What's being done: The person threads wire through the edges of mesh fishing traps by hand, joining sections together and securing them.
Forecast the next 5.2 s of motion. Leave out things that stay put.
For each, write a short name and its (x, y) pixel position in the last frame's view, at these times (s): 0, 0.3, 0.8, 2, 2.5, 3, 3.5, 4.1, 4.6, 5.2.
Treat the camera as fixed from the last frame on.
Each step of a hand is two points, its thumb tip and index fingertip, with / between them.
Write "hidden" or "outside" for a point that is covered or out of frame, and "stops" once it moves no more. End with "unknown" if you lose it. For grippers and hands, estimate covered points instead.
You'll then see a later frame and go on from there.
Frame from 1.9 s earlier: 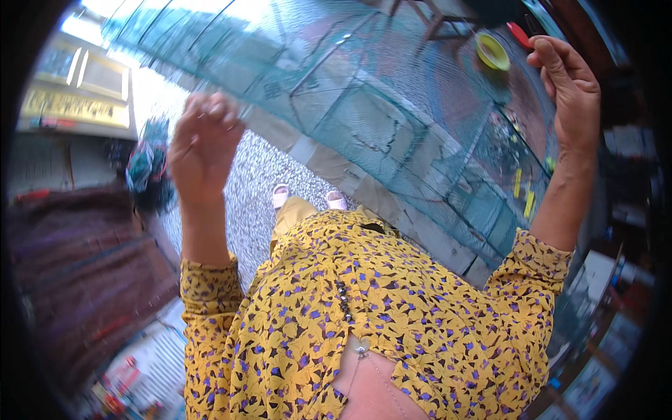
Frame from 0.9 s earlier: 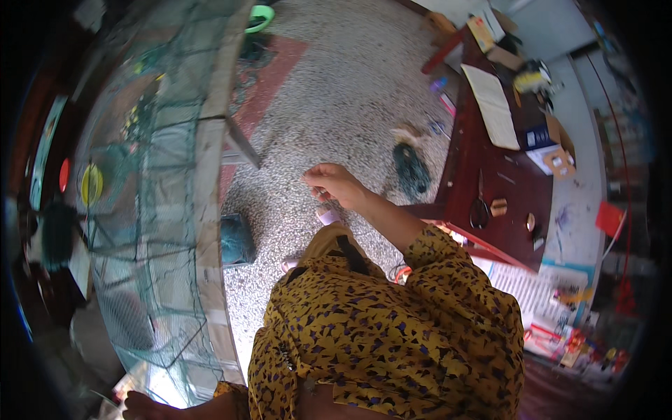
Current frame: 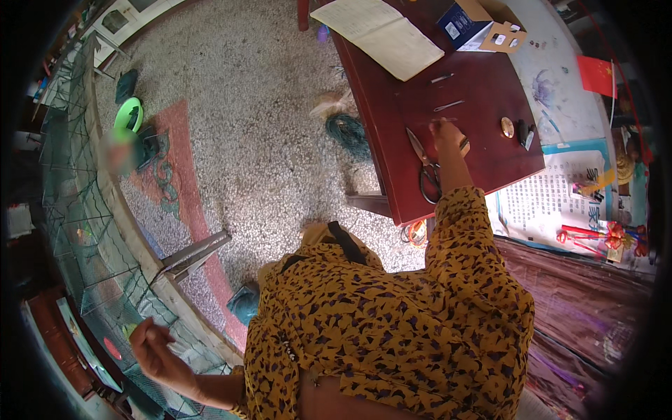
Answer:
left hand: (151, 334)/(152, 323) (181, 315)/(184, 306) (152, 316)/(148, 305) (25, 157)/(27, 149) unknown
right hand: (439, 119)/(436, 120) (413, 126)/(413, 125) (286, 190)/(286, 187) (140, 89)/(146, 92) (108, 56)/(113, 60) (90, 43)/(93, 45) unknown

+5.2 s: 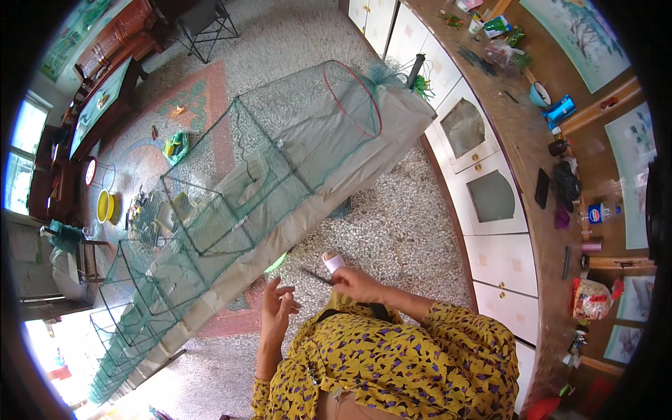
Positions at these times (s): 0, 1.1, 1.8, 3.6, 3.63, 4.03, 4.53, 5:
netting needle wound with dark green twine: (318, 277) outside outside hidden hidden hidden outside hidden
left hand: (288, 293)/(283, 281) outside outside outside outside outside outside outside
right hand: (333, 287)/(334, 280) (266, 412)/(259, 412) outside outside outside outside outside outside

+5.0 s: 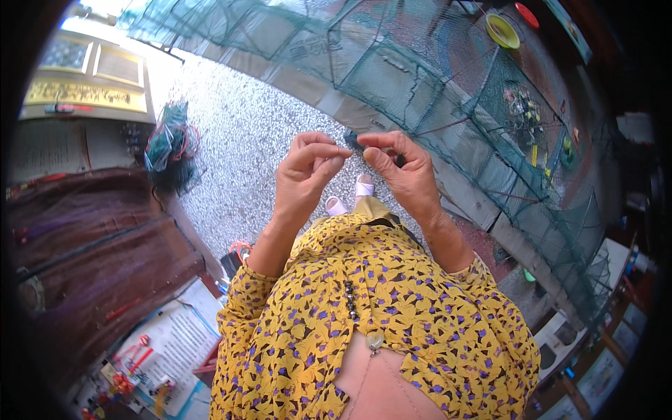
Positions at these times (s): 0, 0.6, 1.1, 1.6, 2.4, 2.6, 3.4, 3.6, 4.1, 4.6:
netting needle wound with dark green twine: (400, 160) (419, 44) (422, 13) (390, 23) (337, 209) (330, 214) (281, 215) stops
left hand: (340, 161)/(344, 155) outside outside outside (257, 211)/(260, 212) (254, 219)/(257, 219) (246, 226)/(247, 222) (251, 221)/(251, 217) (261, 220)/(258, 214) (259, 213)/(258, 208)
right hand: (363, 158)/(361, 151) (400, 40)/(398, 45) (406, 9)/(404, 13) (371, 21)/(373, 26) (328, 209)/(329, 206) (321, 215)/(322, 213) (263, 219)/(266, 214) stops

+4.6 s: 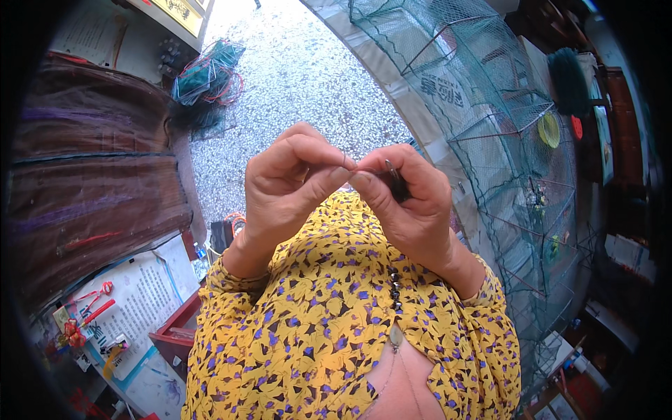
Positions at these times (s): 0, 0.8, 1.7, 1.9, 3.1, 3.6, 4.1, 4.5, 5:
netting needle wound with dark green twine: (396, 183) (531, 244) (447, 205) (458, 234) (454, 194) (452, 202) (452, 219) (470, 194) (458, 206)
left hand: (347, 174)/(346, 161) (379, 147)/(378, 139) (369, 132)/(369, 125) (355, 100)/(361, 108) (438, 156)/(436, 155) (445, 163)/(442, 159) (442, 158)/(440, 155) (429, 195)/(432, 189) (436, 172)/(432, 172)
right hand: (355, 180)/(363, 170) (506, 207)/(525, 203) (412, 198)/(413, 189) (437, 226)/(436, 219) (434, 177)/(443, 171) (434, 181)/(438, 179) (434, 198)/(441, 194) (451, 182)/(455, 177) (438, 187)/(446, 175)

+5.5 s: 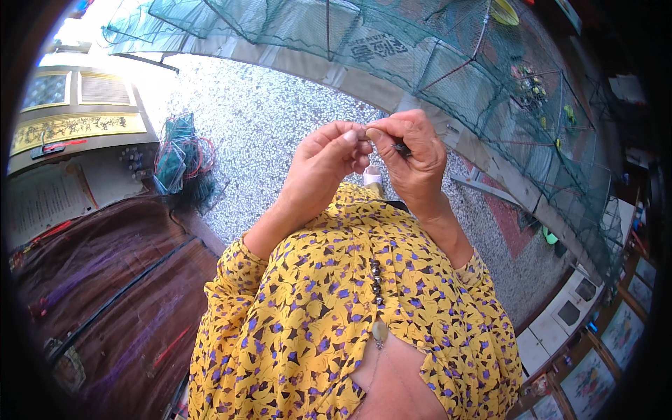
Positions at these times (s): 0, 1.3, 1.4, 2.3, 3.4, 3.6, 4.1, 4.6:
netting needle wound with dark green twine: (402, 149) (393, 134) (393, 125) (391, 137) (483, 164) (584, 232) (524, 143) (435, 70)
left hand: (351, 128)/(364, 133) (346, 124)/(349, 126) (348, 125)/(352, 126) (340, 128)/(352, 124) (381, 129)/(385, 130) (427, 150)/(425, 147) (376, 66)/(387, 76) (338, 72)/(350, 84)
right hand: (371, 135)/(375, 127) (367, 133)/(372, 131) (372, 123)/(366, 124) (360, 124)/(357, 124) (468, 152)/(454, 160) (608, 228)/(597, 225) unknown

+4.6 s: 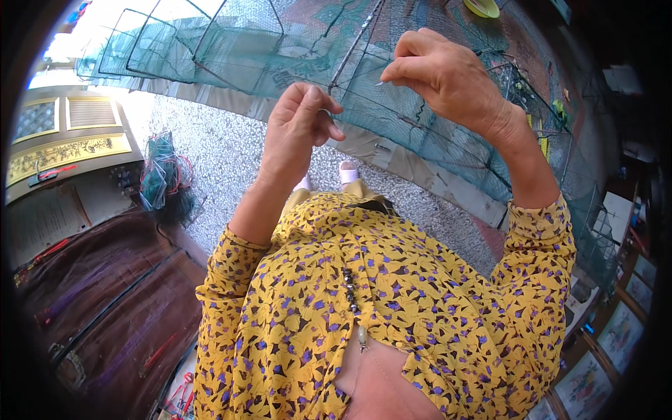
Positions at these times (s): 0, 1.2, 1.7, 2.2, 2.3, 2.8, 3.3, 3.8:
netting needle wound with dark green twine: (404, 79) (293, 189) hidden hidden hidden (431, 215) (414, 194) (404, 140)
left hand: (311, 87)/(323, 98) (365, 113)/(364, 103) (395, 155)/(390, 147) (354, 113)/(351, 109) (350, 99)/(356, 100) (374, 210)/(381, 208) (387, 148)/(411, 139) (346, 101)/(357, 99)
right hand: (399, 82)/(395, 78) (298, 174)/(299, 167) unknown

